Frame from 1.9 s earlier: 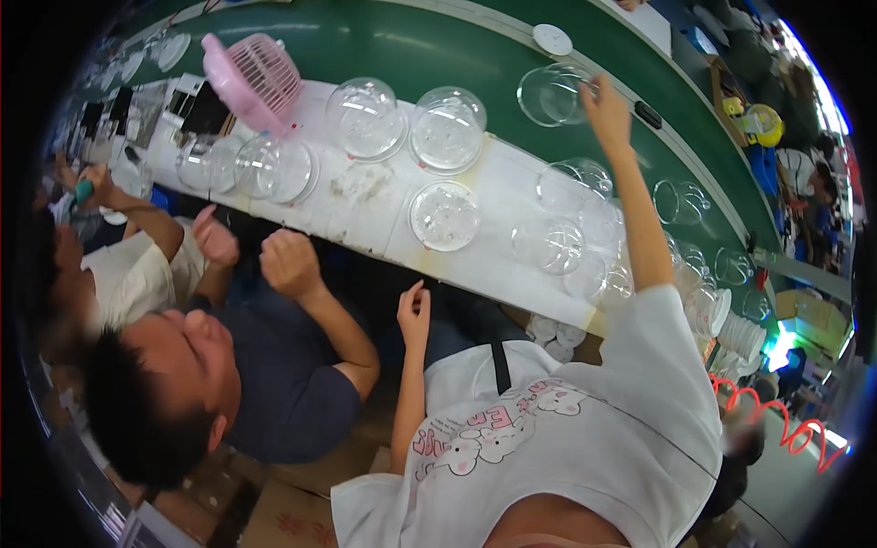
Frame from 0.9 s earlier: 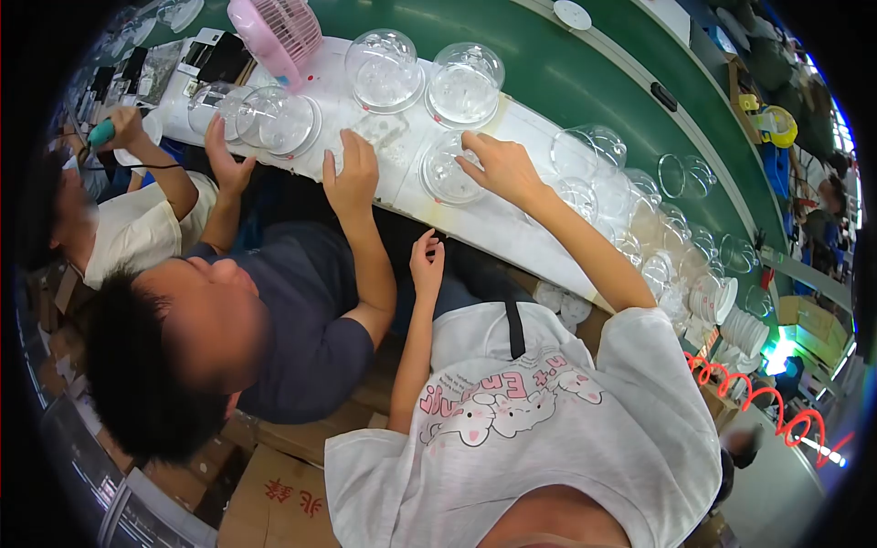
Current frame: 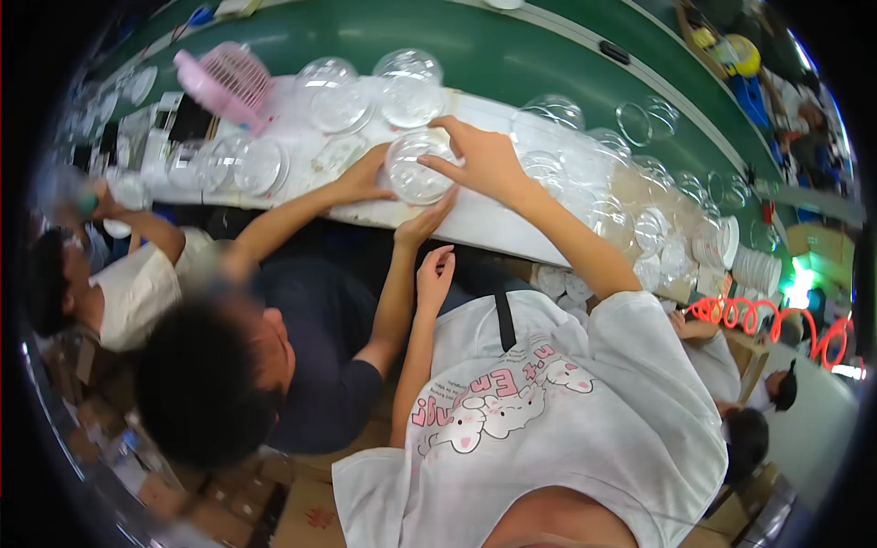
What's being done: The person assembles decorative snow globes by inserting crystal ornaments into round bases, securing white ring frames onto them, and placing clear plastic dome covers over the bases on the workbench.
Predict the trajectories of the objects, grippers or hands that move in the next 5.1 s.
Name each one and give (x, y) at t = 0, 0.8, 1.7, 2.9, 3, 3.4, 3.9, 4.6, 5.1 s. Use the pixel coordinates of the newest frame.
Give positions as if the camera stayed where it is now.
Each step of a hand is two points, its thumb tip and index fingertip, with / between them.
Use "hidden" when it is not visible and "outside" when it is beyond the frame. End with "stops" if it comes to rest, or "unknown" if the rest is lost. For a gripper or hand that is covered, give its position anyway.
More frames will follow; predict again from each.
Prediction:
clear plastic dome cover: (419, 164) (339, 181) stops
white ring frame: hidden (798, 286) (737, 239) (469, 224) (457, 226) (516, 218) (499, 218) (447, 195) (447, 192)
crystal ornament on round base: hidden (681, 257) (681, 257) (680, 259) (680, 262) (700, 252) (675, 203) (512, 186) (465, 227)
left hand: (452, 256)/(451, 248) (516, 244)/(516, 237) (476, 267)/(475, 262) (432, 242)/(416, 219) (427, 242)/(409, 223) (479, 218)/(468, 200) (466, 196)/(462, 189) (438, 163)/(431, 153) (418, 215)/(452, 187)
right hand: (431, 160)/(442, 136) (768, 412)/(756, 417) (729, 243)/(728, 241) (672, 249)/(671, 245) (678, 252)/(676, 247) (723, 265)/(723, 258) (728, 220)/(723, 207) (539, 174)/(532, 166) (493, 227)/(502, 206)

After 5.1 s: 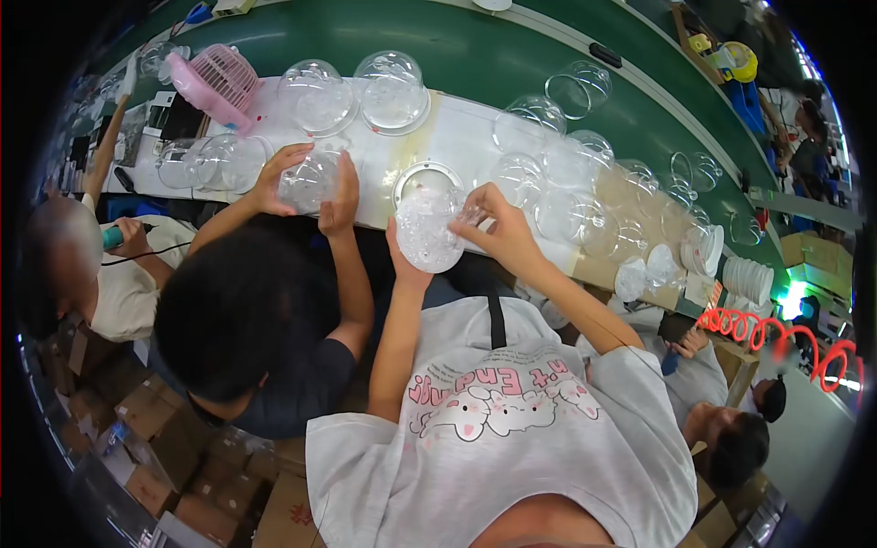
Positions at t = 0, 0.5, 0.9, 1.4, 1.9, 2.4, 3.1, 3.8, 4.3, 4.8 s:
clear plastic dome cover: (578, 89) (578, 89) (578, 89) (578, 89) (578, 89) (578, 89) (541, 75) (520, 97) (417, 173) (409, 173)
white ring frame: (429, 192) (429, 192) (429, 192) (429, 192) (429, 192) (429, 192) (394, 178) stops
crystal ornament on round base: (432, 229) (429, 242) (431, 187) (431, 195) (425, 193) (427, 191) (394, 175) stops
left hand: (388, 216)/(423, 188) (413, 220)/(435, 209) (431, 244)/(391, 227) (441, 226)/(392, 198) (441, 224)/(392, 197) (441, 223)/(396, 197) (403, 209)/(357, 185) (409, 209)/(363, 181) (415, 220)/(366, 198) (413, 225)/(369, 207)
right hand: (457, 229)/(467, 208) (461, 226)/(440, 229) (466, 169)/(452, 161) (446, 180)/(437, 174) (437, 177)/(429, 175) (437, 177)/(430, 173) (553, 52)/(573, 43) (512, 73)/(527, 67) (393, 168)/(400, 154) (384, 169)/(392, 155)

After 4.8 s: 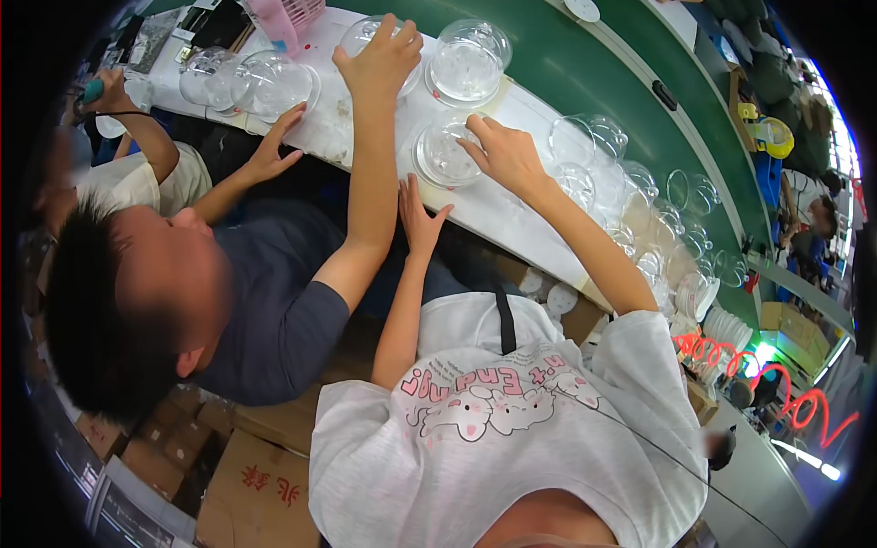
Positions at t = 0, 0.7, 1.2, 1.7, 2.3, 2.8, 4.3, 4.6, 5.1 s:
white ring frame: hidden hidden hidden hidden hidden (714, 301) (725, 306) (713, 299) (753, 297)
right hand: (462, 143)/(475, 131) (462, 154)/(473, 142) (460, 150)/(471, 140) (461, 151)/(469, 140) (459, 148)/(469, 135) (496, 172)/(515, 150) (699, 301)/(697, 304) (695, 297)/(696, 292) (743, 329)/(747, 327)

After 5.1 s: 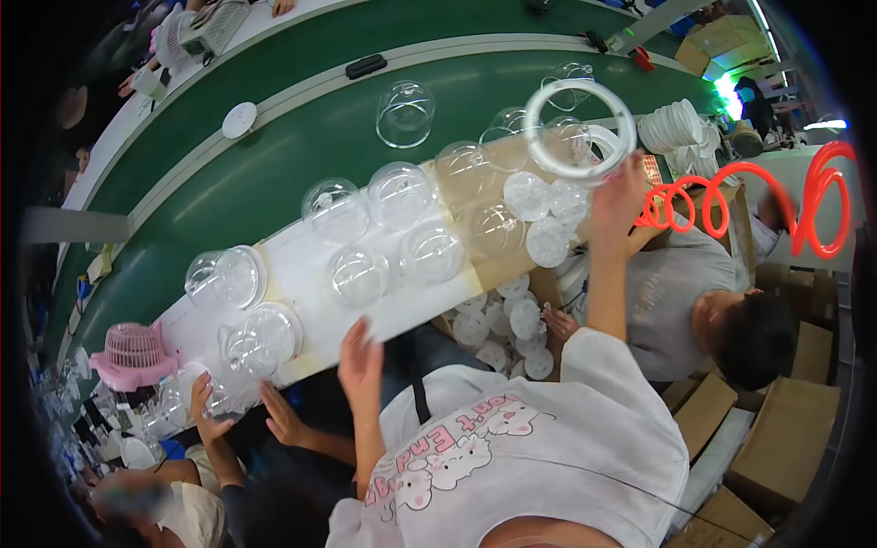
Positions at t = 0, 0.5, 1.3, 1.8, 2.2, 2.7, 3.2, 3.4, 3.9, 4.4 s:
white ring frame: (580, 129) (341, 372) (301, 390) (276, 469) (287, 464) (329, 420) (328, 377) stops
crystal ornament on round base: (569, 200) (569, 200) (564, 188) (407, 349) (355, 389) (357, 383) (353, 349) (347, 350) stops
left hand: (378, 346)/(361, 320) (300, 371)/(305, 337) (303, 397)/(279, 383) (346, 424)/(307, 401) (330, 420)/(306, 397) (326, 388)/(327, 367) (313, 359)/(322, 356) stops
right hand: (629, 160)/(634, 147) (512, 249)/(516, 234) (581, 194)/(579, 183) (399, 374)/(390, 364) (341, 446)/(316, 429) (340, 414)/(323, 408) (340, 358)/(337, 346) (335, 353)/(333, 342) (327, 355)/(324, 345) (327, 357)/(325, 349)

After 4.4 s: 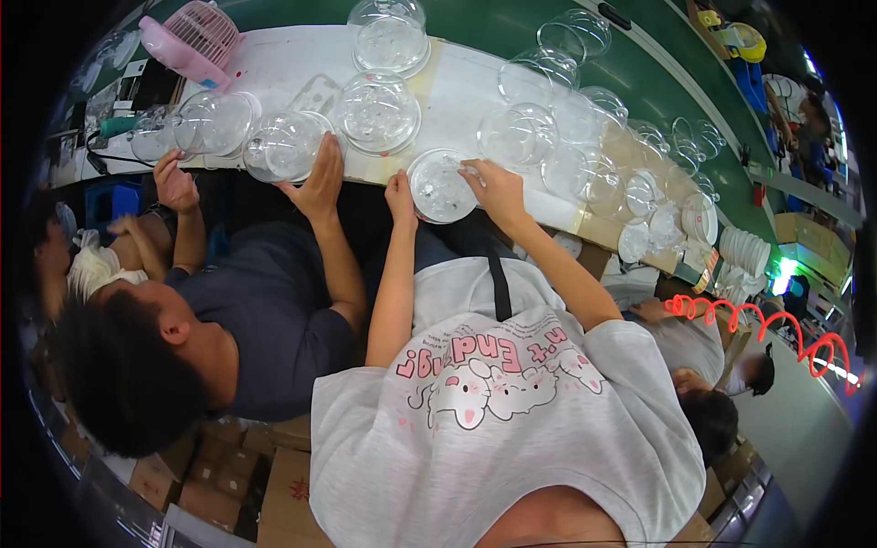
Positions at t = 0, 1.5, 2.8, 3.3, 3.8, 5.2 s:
white ring frame: (441, 186) (440, 175) (439, 175) (436, 167) stops
crystal ornament on round base: (444, 184) (447, 174) (444, 171) (442, 165) stops
left hand: (400, 170)/(412, 176) (421, 200)/(409, 182) (417, 194)/(404, 181) (430, 200)/(403, 179) stops
right hand: (463, 174)/(468, 166) (473, 164)/(480, 157) (466, 160)/(475, 158) (474, 152)/(484, 151) (477, 151)/(488, 147) (466, 160)/(476, 157)

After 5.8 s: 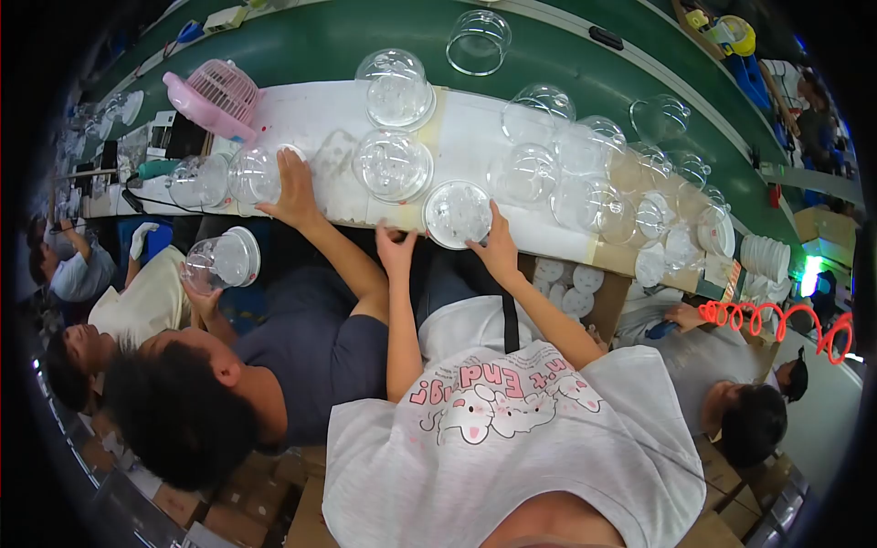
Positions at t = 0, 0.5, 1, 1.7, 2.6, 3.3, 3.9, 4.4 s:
clear plastic dome cover: (391, 163) (386, 162) (320, 155) stops
clear plastic dome cover: (478, 42) (478, 42) (478, 42) (445, 36) (411, 153) (394, 172) (388, 173) (387, 172)
white ring frame: (396, 170) (391, 168) (330, 159) stops
crystal ornament on round base: (393, 167) (388, 166) (326, 158) stops
white ring frame: (458, 215) (459, 214) (430, 174) (410, 165) stops
crystal ornament on round base: (459, 214) (460, 213) (430, 171) (411, 163) stops
left hand: (417, 232)/(382, 217) (414, 186)/(355, 176) (357, 165)/(299, 176) (421, 199)/(375, 180) (423, 212)/(379, 198) (427, 222)/(387, 208) (430, 219)/(393, 204) (430, 219)/(394, 204)
right hand: (470, 244)/(496, 203) (471, 240)/(496, 200) (442, 197)/(466, 163) (442, 7)/outside (422, 152)/(428, 135) (404, 167)/(402, 153) (400, 167)/(392, 158) (397, 166)/(388, 156)

